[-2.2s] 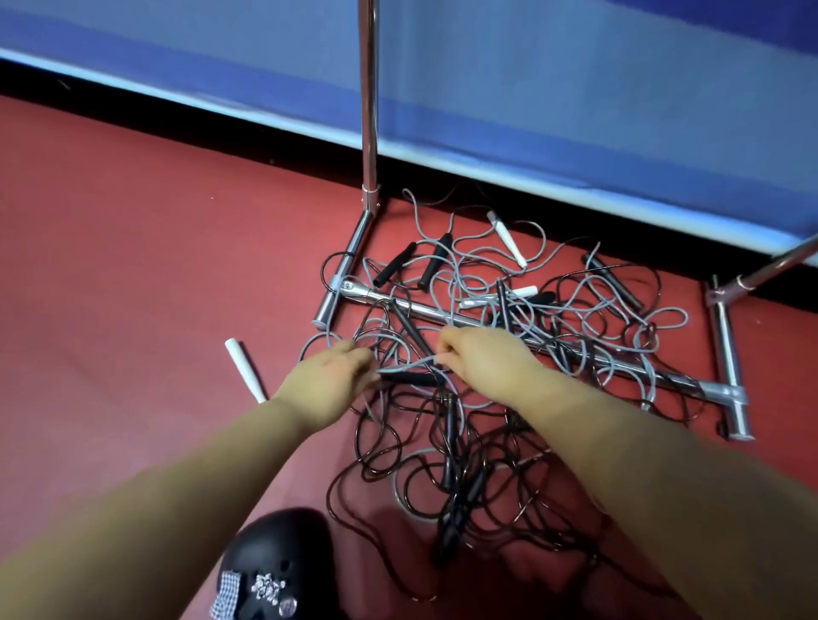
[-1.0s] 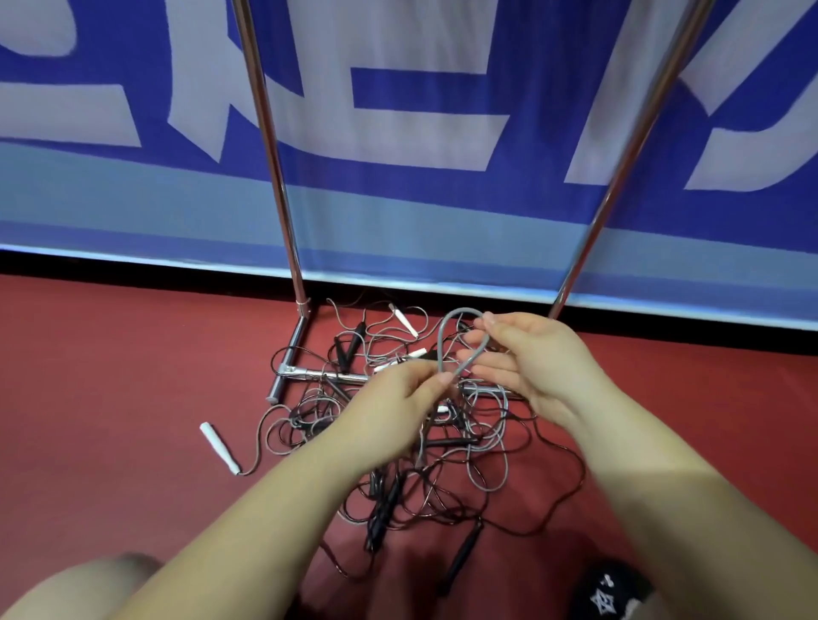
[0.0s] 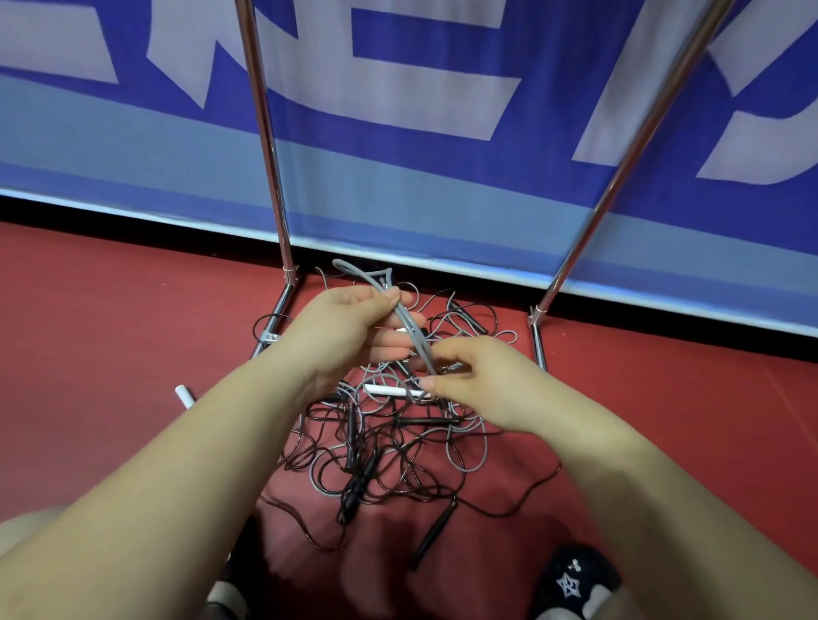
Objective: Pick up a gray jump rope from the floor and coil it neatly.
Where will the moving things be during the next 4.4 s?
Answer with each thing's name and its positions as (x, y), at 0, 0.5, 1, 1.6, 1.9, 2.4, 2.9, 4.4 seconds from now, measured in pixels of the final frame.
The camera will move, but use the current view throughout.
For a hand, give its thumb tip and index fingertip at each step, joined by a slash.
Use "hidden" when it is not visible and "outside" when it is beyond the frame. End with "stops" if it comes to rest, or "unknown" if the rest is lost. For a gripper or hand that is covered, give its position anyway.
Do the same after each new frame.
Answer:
gray jump rope with black handles: (414, 335) (440, 328) (408, 343) (407, 318) (412, 336) (397, 336) (373, 329) (400, 333)
left hand: (398, 289)/(414, 302) (428, 324)/(446, 358) (402, 316)/(417, 325) (308, 244)/(339, 255) (403, 326)/(427, 348) (405, 337)/(411, 344) (342, 272)/(347, 280) (362, 273)/(389, 285)
right hand: (411, 381)/(404, 365) (468, 273)/(460, 290) (446, 283)/(430, 296) (400, 334)/(390, 333) (434, 290)/(422, 288) (445, 273)/(426, 283) (386, 356)/(378, 355) (400, 315)/(392, 319)

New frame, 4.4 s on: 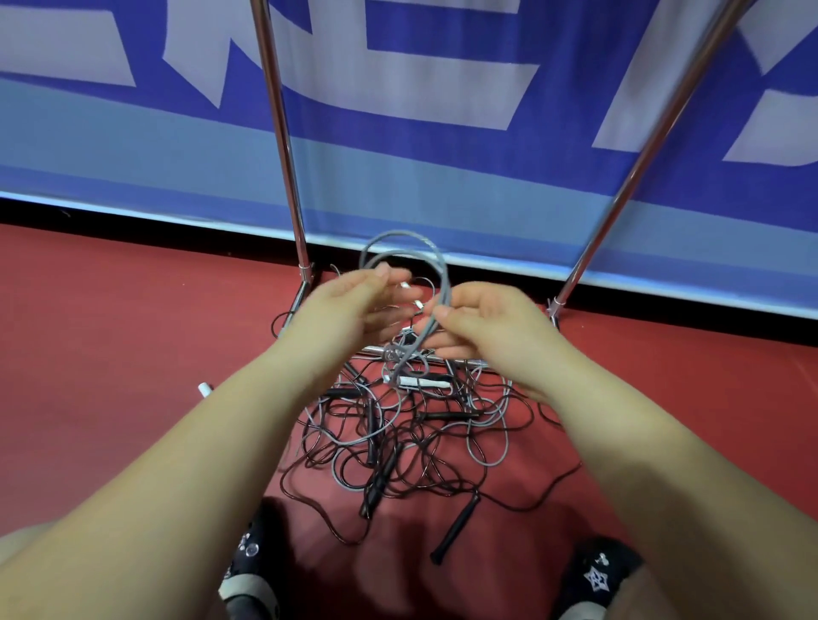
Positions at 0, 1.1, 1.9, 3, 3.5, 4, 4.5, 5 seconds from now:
gray jump rope with black handles: (428, 326) (425, 342) (420, 358) (455, 376) (433, 356) (422, 377) (412, 377) (405, 382)
left hand: (389, 267)/(416, 278) (388, 254)/(411, 261) (422, 329)/(437, 343) (489, 373)/(481, 374) (392, 291)/(420, 295) (349, 268)/(378, 263) (326, 255)/(349, 245) (329, 249)/(357, 254)
right hand: (427, 308)/(420, 312) (424, 332)/(430, 339) (495, 244)/(471, 262) (492, 276)/(474, 280) (421, 358)/(432, 376) (436, 360)/(420, 335) (401, 363)/(382, 340) (397, 334)/(385, 327)

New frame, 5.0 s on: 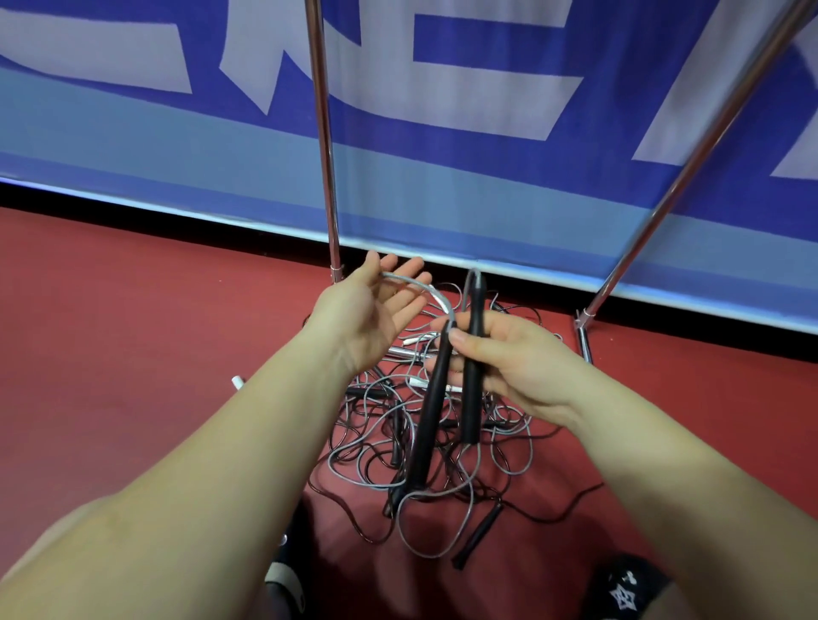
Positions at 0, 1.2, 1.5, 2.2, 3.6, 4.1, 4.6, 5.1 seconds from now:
gray jump rope with black handles: (447, 384) (472, 344) (473, 348) (449, 329) (494, 383) (503, 340) (499, 324) (520, 301)
left hand: (378, 252)/(405, 258) (486, 348)/(497, 344) (481, 362)/(497, 359) (449, 278)/(469, 282) (478, 414)/(477, 409) (504, 369)/(496, 376) (486, 294)/(524, 343) (493, 286)/(480, 314)
right hand: (442, 337)/(432, 329) (525, 272)/(507, 332) (544, 269)/(509, 288) (453, 325)/(444, 360) (483, 347)/(505, 333) (543, 264)/(508, 291) (526, 249)/(517, 280) (556, 240)/(533, 271)

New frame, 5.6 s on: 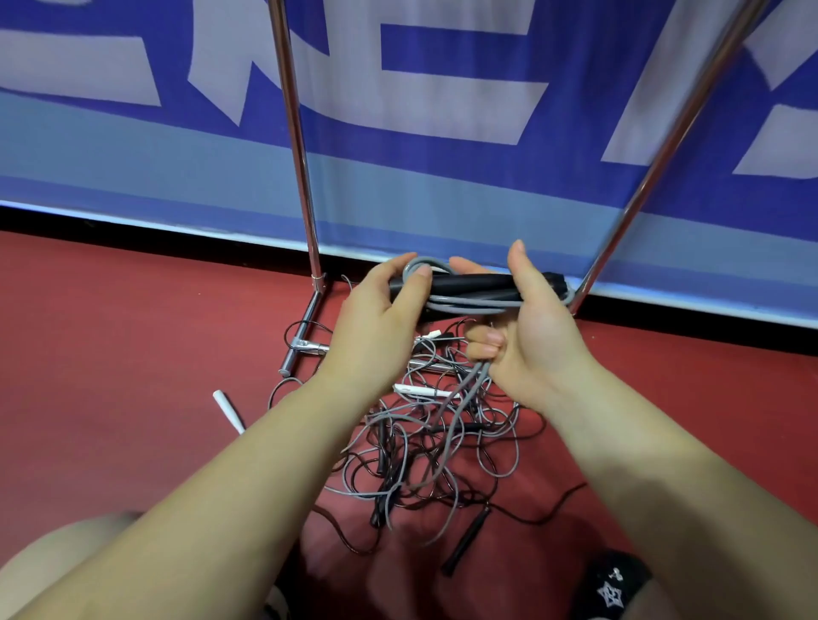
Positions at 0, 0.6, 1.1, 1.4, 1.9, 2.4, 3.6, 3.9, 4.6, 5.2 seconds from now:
gray jump rope with black handles: (476, 297) (470, 301) (493, 292) (513, 281) (502, 279) (426, 302) (497, 309) (437, 290) (483, 365) (511, 355)
left hand: (421, 264)/(433, 261) (455, 261)/(426, 252) (453, 257)/(442, 276) (483, 254)/(478, 264) (441, 246)/(465, 234) (383, 255)/(383, 278) (426, 269)/(460, 280) (392, 242)/(409, 267) (465, 314)/(468, 331) (469, 295)/(497, 302)
right hand: (504, 247)/(448, 267) (479, 266)/(469, 287) (509, 249)/(466, 269) (538, 234)/(494, 250) (533, 223)/(458, 263) (396, 374)/(388, 388) (453, 310)/(444, 331) (422, 317)/(406, 345) (453, 355)/(459, 343) (483, 297)/(498, 345)

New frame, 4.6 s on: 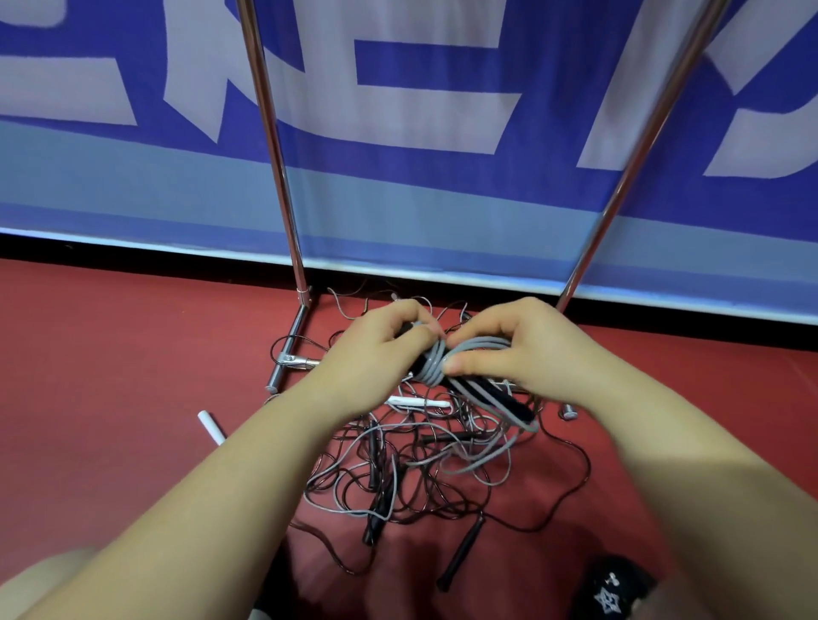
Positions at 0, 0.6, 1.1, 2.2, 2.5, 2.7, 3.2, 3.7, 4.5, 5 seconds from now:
gray jump rope with black handles: (463, 377) (489, 366) (474, 313) (460, 370) (482, 318) (433, 295) (430, 316) (458, 370) (457, 309) (413, 315)
left hand: (443, 326)/(447, 343) (446, 307)/(474, 312) (416, 280)/(438, 288) (423, 305)/(432, 326) (417, 274)/(435, 289) (381, 269)/(398, 275) (397, 278)/(398, 286) (430, 344)/(438, 337) (411, 294)/(426, 274) (388, 295)/(389, 278)
right hand: (432, 368)/(438, 355) (458, 308)/(476, 356) (428, 323)/(423, 341) (444, 324)/(475, 372) (447, 295)/(457, 334) (426, 315)/(410, 353) (445, 320)/(445, 316) (457, 368)/(458, 360) (457, 323)/(441, 344) (423, 353)/(423, 353)

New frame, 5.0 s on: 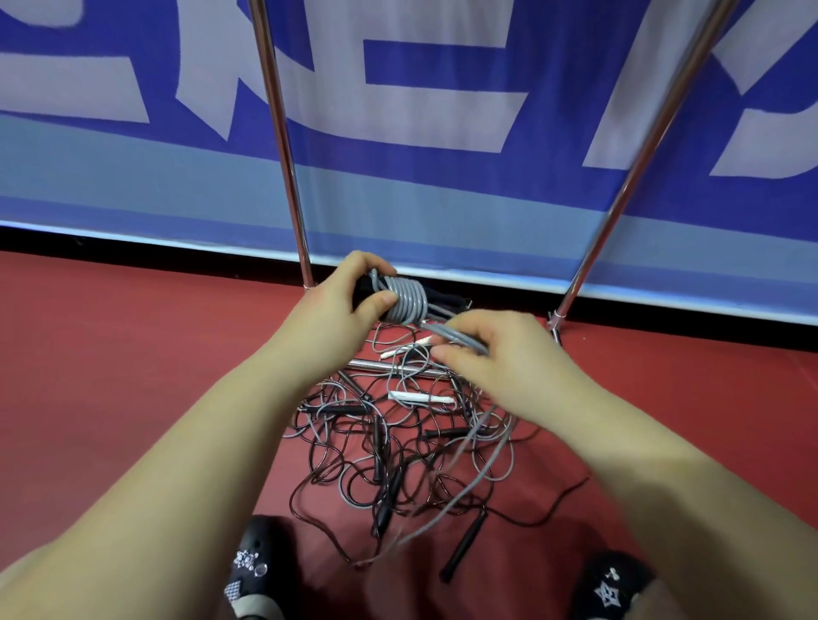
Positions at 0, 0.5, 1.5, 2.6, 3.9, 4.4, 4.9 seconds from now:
gray jump rope with black handles: (419, 309) (458, 361) (422, 292) (460, 284) (447, 299) (422, 280) (426, 317)
left hand: (395, 289)/(396, 273) (431, 338)/(438, 322) (390, 278)/(399, 260) (413, 282)/(415, 259) (446, 330)/(434, 296) (407, 299)/(402, 290) (414, 335)/(405, 308)
right hand: (429, 346)/(429, 346) (471, 343)/(476, 364) (442, 343)/(441, 345) (473, 298)/(468, 296) (456, 276)/(452, 320) (451, 309)/(437, 322) (461, 320)/(463, 327)

